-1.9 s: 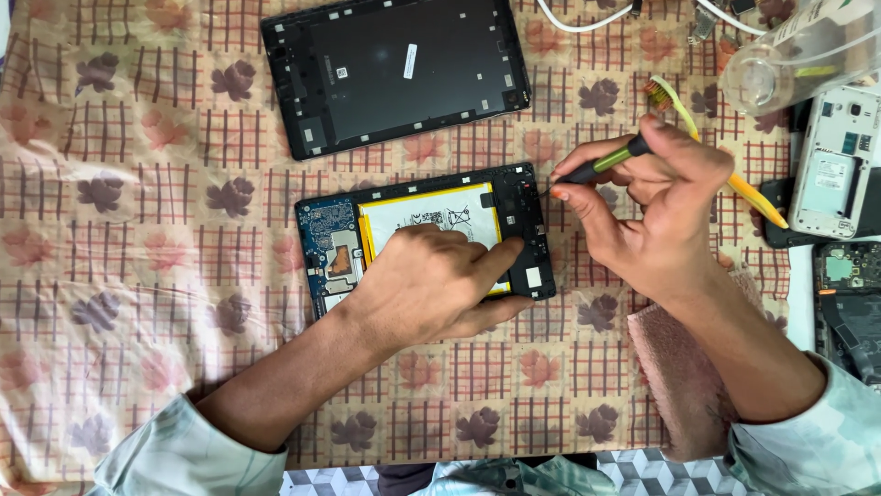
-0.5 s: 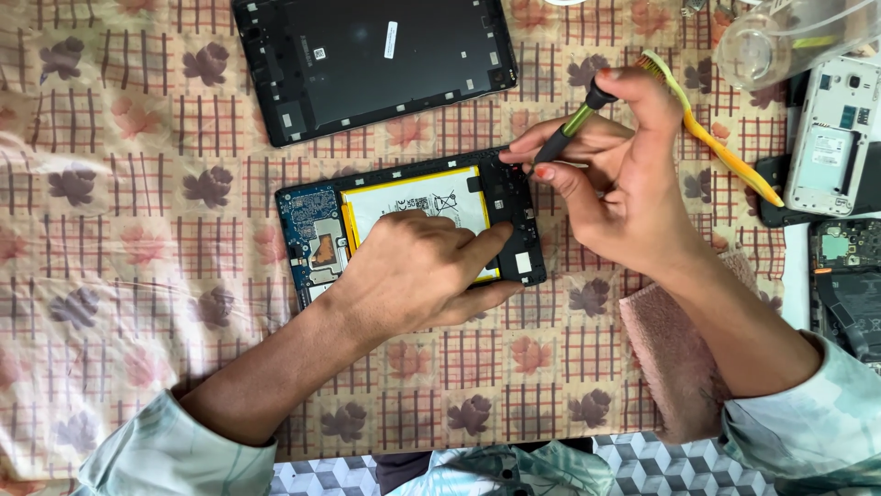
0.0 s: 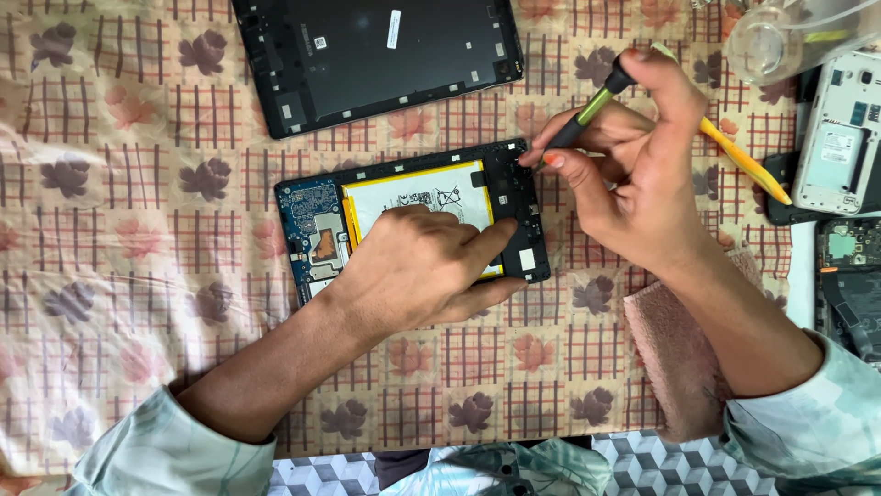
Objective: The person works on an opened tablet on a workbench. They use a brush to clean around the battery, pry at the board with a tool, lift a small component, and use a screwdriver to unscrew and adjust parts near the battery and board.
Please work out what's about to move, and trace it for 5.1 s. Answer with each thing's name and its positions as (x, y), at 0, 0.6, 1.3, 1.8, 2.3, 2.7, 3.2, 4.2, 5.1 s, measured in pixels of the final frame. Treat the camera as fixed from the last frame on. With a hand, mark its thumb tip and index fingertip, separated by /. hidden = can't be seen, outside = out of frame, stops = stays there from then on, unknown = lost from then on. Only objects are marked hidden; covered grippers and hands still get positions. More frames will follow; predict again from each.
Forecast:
black and green screwdriver: (584, 118) (585, 120) (573, 145) (594, 132) (587, 137) (581, 146) (580, 135) (582, 126) (580, 139)
right hand: (553, 152)/(627, 72) (554, 151)/(621, 63) (565, 156)/(617, 103) (565, 158)/(651, 94) (579, 153)/(640, 82) (579, 158)/(641, 87) (562, 159)/(686, 69) (568, 166)/(625, 102) (560, 161)/(618, 110)

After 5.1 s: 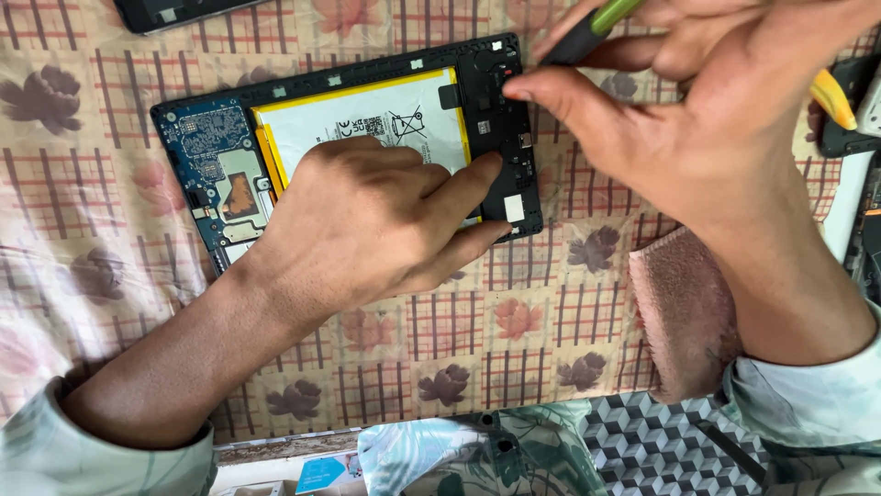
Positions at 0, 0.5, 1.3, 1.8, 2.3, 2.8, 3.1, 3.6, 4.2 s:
black and green screwdriver: (595, 28) (592, 36) (577, 51) (574, 50) (568, 53) (574, 53) (572, 54) (606, 20) outside
right hand: (562, 63)/outside (569, 73)/(598, 45) (580, 67)/(573, 71) (573, 71)/(574, 60) (566, 77)/(578, 65) (574, 72)/(596, 99) (581, 84)/(592, 104) (570, 91)/(644, 64) (628, 9)/outside

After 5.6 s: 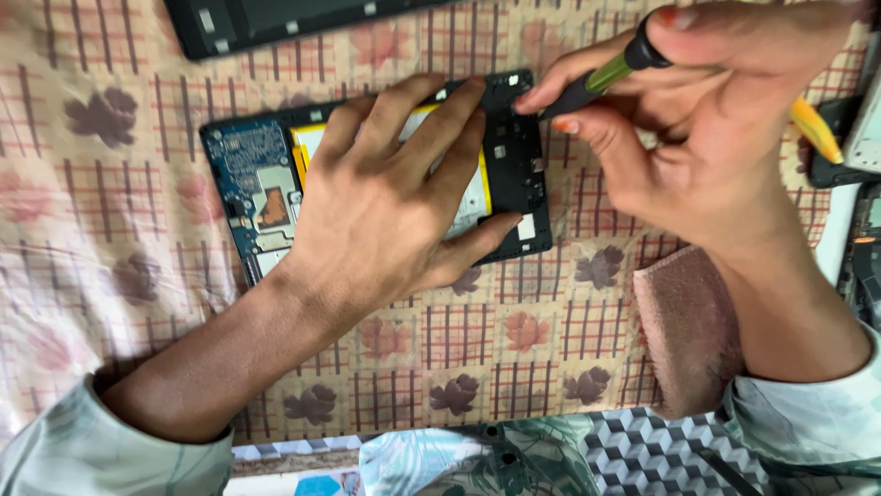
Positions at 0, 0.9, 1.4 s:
black and green screwdriver: (595, 84) (590, 68) outside
left hand: (507, 220)/(468, 121) (503, 221)/(467, 123) (519, 238)/(473, 111)
right hand: (587, 103)/(691, 6) (579, 86)/(687, 7) outside

